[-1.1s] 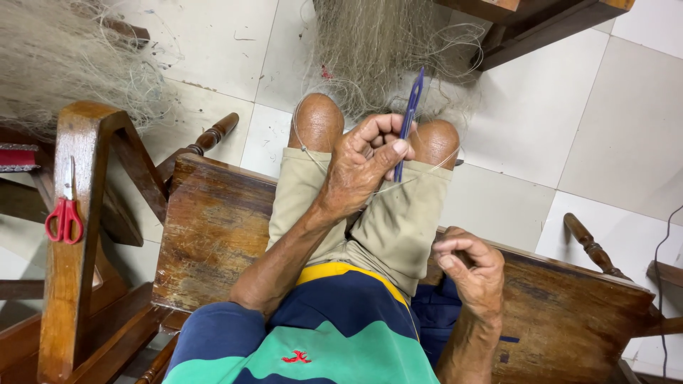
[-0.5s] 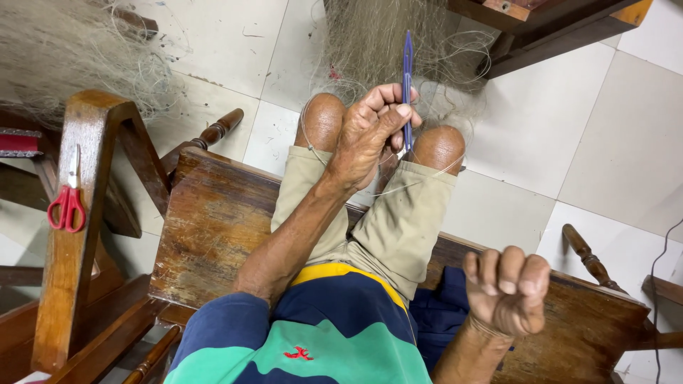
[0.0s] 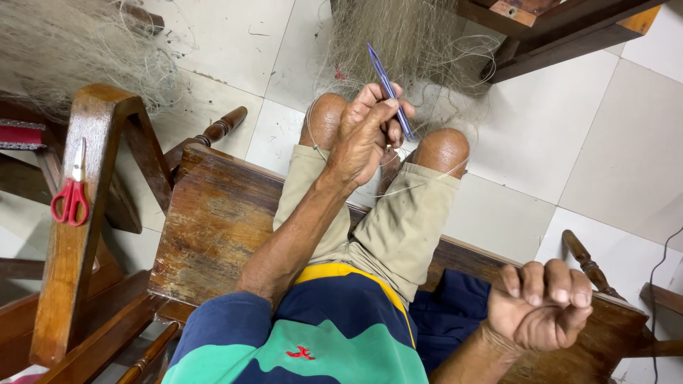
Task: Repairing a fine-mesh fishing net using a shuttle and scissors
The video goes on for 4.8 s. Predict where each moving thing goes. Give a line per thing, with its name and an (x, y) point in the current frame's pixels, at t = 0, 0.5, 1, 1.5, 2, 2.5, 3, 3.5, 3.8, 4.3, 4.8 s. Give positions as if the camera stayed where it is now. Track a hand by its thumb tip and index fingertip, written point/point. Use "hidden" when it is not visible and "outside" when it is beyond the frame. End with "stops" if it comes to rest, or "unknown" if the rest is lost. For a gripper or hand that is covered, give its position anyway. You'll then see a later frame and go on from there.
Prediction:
blue plastic netting shuttle: (390, 92) (403, 105) (414, 132) (404, 155) (304, 99) (300, 112) (257, 95) (222, 102) (202, 106) (191, 108) (181, 110)
left hand: (395, 102)/(395, 93) (403, 109)/(410, 114) (410, 136)/(420, 137) (401, 154)/(411, 153) (295, 99)/(316, 87) (284, 97)/(298, 98) (247, 88)/(259, 90) (210, 96)/(227, 97) (190, 103)/(205, 101) (180, 105)/(196, 107) (171, 108)/(186, 109)
right hand: (587, 308)/(579, 307) (579, 276)/(577, 276) (681, 310)/(667, 304) outside (652, 221)/(638, 223) (659, 263)/(653, 260) (653, 274)/(646, 275) (659, 255)/(650, 254) (663, 251)/(653, 249) (671, 248)/(659, 247) (678, 239)/(667, 237)

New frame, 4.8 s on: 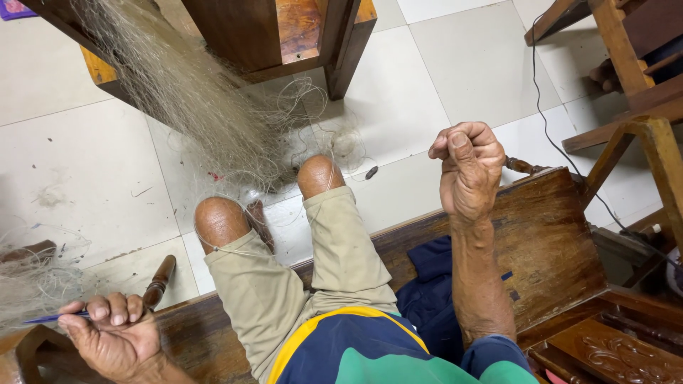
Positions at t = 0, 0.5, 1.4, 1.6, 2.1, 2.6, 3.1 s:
blue plastic netting shuttle: (73, 315) (70, 325) (208, 265) (281, 253) (307, 275) (279, 277) (278, 269)
left hand: (62, 320)/(77, 310) (61, 329)/(73, 320) (214, 264)/(226, 255) (281, 255)/(295, 248) (320, 267)/(324, 264) (287, 269)/(297, 269) (278, 254)/(283, 249)
right hand: (454, 134)/(453, 136) (452, 128)/(449, 133) (303, 243)/(306, 242) (289, 260)/(289, 259) (322, 258)/(324, 262) (341, 240)/(342, 241) (318, 239)/(311, 231)

